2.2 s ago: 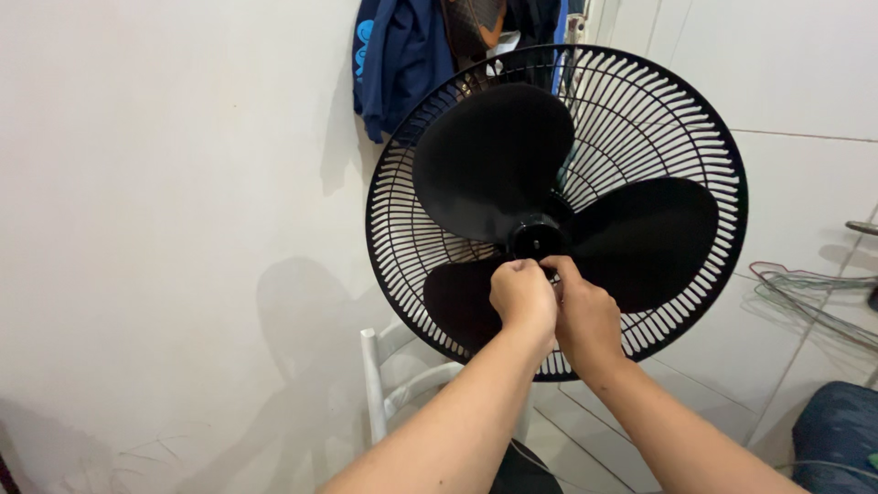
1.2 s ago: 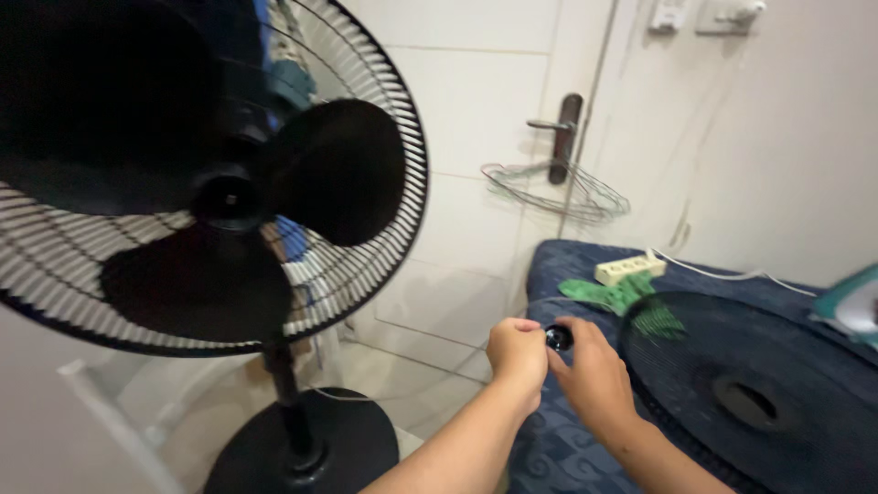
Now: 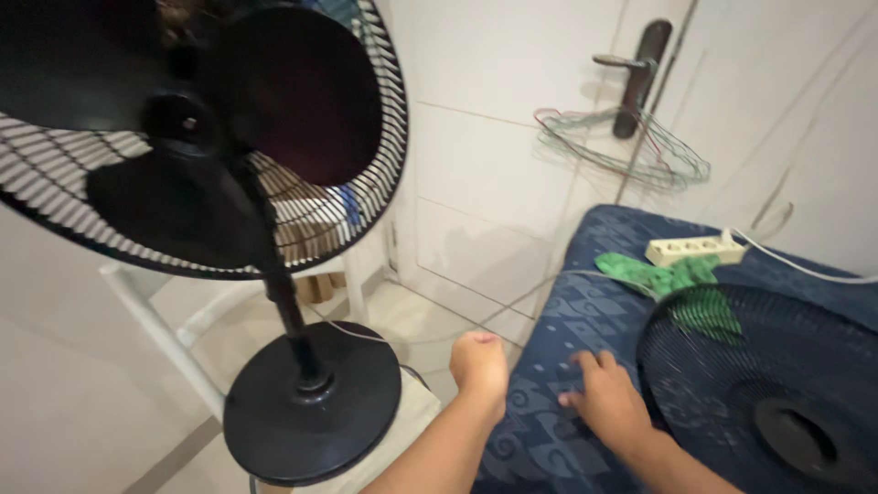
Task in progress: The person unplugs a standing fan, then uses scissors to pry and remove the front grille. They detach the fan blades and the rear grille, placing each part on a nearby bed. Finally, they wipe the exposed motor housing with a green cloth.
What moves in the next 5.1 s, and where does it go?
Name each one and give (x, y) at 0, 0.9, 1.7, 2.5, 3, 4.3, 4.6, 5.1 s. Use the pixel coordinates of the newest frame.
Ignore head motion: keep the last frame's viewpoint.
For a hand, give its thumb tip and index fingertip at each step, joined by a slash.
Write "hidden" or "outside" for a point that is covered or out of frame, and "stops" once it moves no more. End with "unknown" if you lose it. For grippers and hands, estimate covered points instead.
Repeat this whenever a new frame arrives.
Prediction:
black three-blade fan propeller: (185, 123) (173, 135) (203, 135) (199, 148) (191, 151) (656, 244) (794, 295) (845, 373)
left hand: (494, 339)/(497, 340) (158, 152)/(102, 161) (181, 149)/(171, 160) (171, 155)/(160, 160) (167, 158)/(153, 157) (567, 241)/(549, 193) (617, 275)/(573, 228) (670, 320)/(631, 301)
right hand: (564, 399)/(572, 355) (180, 127)/(181, 73) (191, 142)/(210, 103) (193, 144)/(214, 111) (189, 149)/(212, 114) (662, 232)/(709, 238) (800, 286)/(849, 303) (863, 370)/outside

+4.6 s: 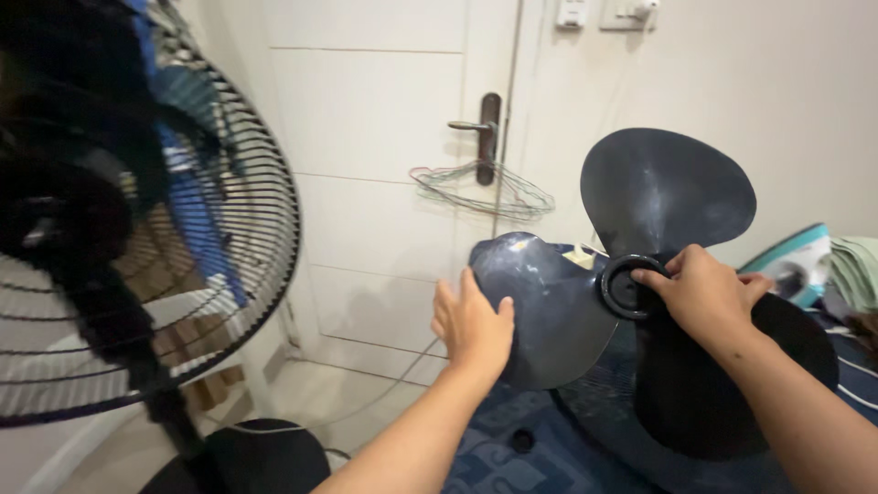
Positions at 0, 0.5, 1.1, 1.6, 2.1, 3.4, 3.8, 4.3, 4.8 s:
black three-blade fan propeller: (634, 287) (686, 335) (675, 368) (668, 382) (672, 383) hidden hidden hidden hidden
black grille locking ring: (48, 222) (48, 222) (48, 222) (48, 222) (48, 222) (48, 222) (48, 222) (61, 241) (90, 234)
left hand: (509, 301)/(463, 268) (560, 328)/(527, 320) (575, 336)/(551, 331) (582, 338)/(561, 335) (548, 318)/(546, 314) (31, 290)/outside outside outside outside
right hand: (637, 278)/(670, 283) (696, 330)/(712, 334) (688, 369)/(697, 372) (681, 387)/(687, 389) (653, 325)/(662, 333) (112, 262)/(122, 272) (94, 229)/(102, 272) (80, 210)/(68, 255) (92, 205)/(88, 243)

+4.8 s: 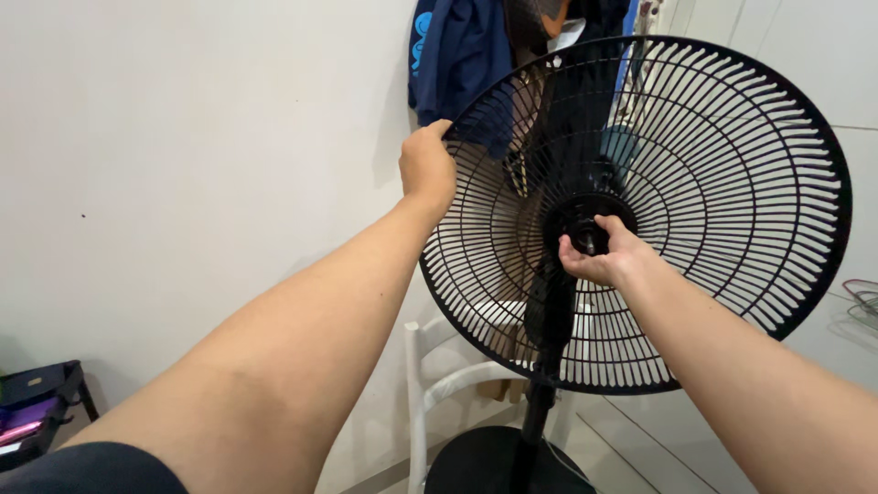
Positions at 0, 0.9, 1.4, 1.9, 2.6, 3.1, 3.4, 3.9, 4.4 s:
right hand: (597, 218)/(574, 243) (565, 245)/(621, 223) (609, 216)/(577, 227) (569, 234)/(622, 219) (611, 228)/(592, 252) (578, 215)/(604, 222) (567, 227)/(588, 215) (588, 222)/(607, 212) (613, 220)/(599, 227)

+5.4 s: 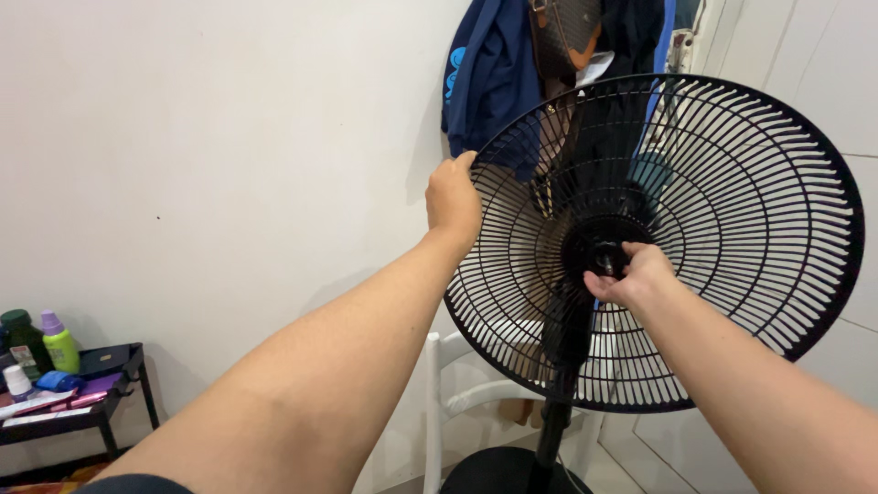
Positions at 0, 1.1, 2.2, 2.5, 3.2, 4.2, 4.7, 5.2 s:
black grille locking ring: (608, 261) (605, 263) (623, 262) (621, 259) (624, 263) (621, 265) (613, 277) (637, 296)
left hand: (460, 175)/(472, 153) (471, 197)/(458, 147) (618, 255)/(602, 244) (606, 255)/(595, 262) (598, 246)/(596, 258) (593, 247)/(595, 261) (585, 264)/(606, 277) (608, 277)/(620, 294)
right hand: (628, 244)/(616, 261) (622, 244)/(614, 255) (672, 247)/(646, 254) (670, 233)/(647, 235) (669, 238)/(639, 245) (655, 244)/(631, 248) (630, 268)/(617, 258) (651, 294)/(638, 280)

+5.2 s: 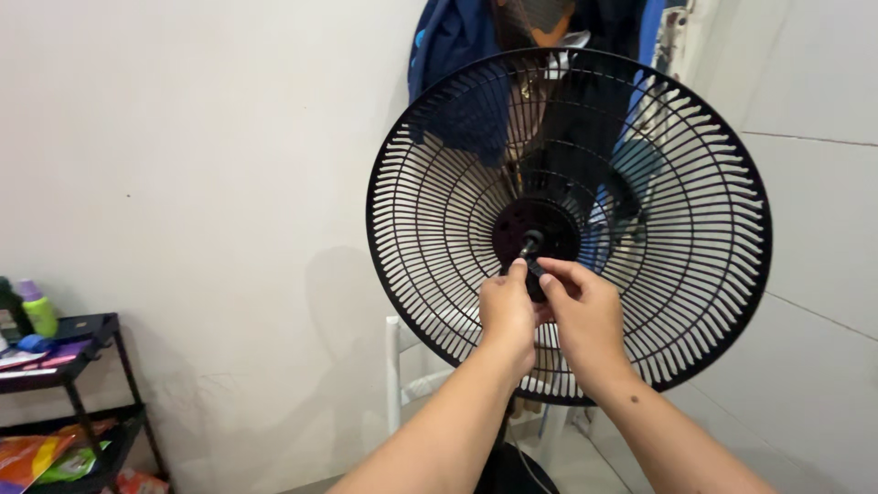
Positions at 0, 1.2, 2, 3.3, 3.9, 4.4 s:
black grille locking ring: (536, 280) outside outside outside hidden hidden
left hand: (517, 260)/(532, 278) outside outside outside (648, 391)/(647, 391) (517, 282)/(519, 286)
right hand: (546, 278)/(539, 264) outside outside outside outside (741, 189)/(818, 150)

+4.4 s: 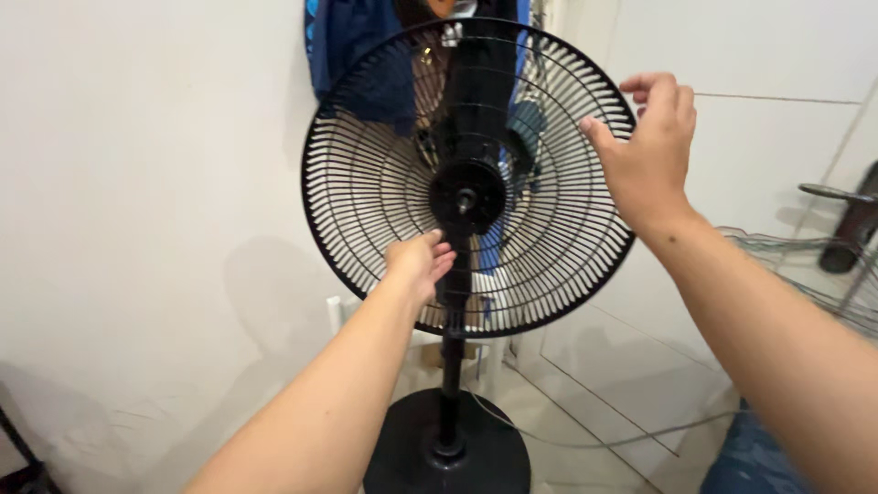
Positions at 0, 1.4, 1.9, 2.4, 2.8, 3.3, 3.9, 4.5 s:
black rear fan grille: (468, 195) (486, 212) (516, 238) (717, 289) outside outside outside outside
left hand: (437, 233)/(439, 238) (483, 209)/(481, 216) (497, 232)/(493, 242) (680, 251)/(657, 236) (814, 381)/(729, 340) outside outside outside
right hand: (587, 123)/(629, 87) (641, 105)/(644, 99) (715, 129)/(713, 121) outside outside outside outside outside

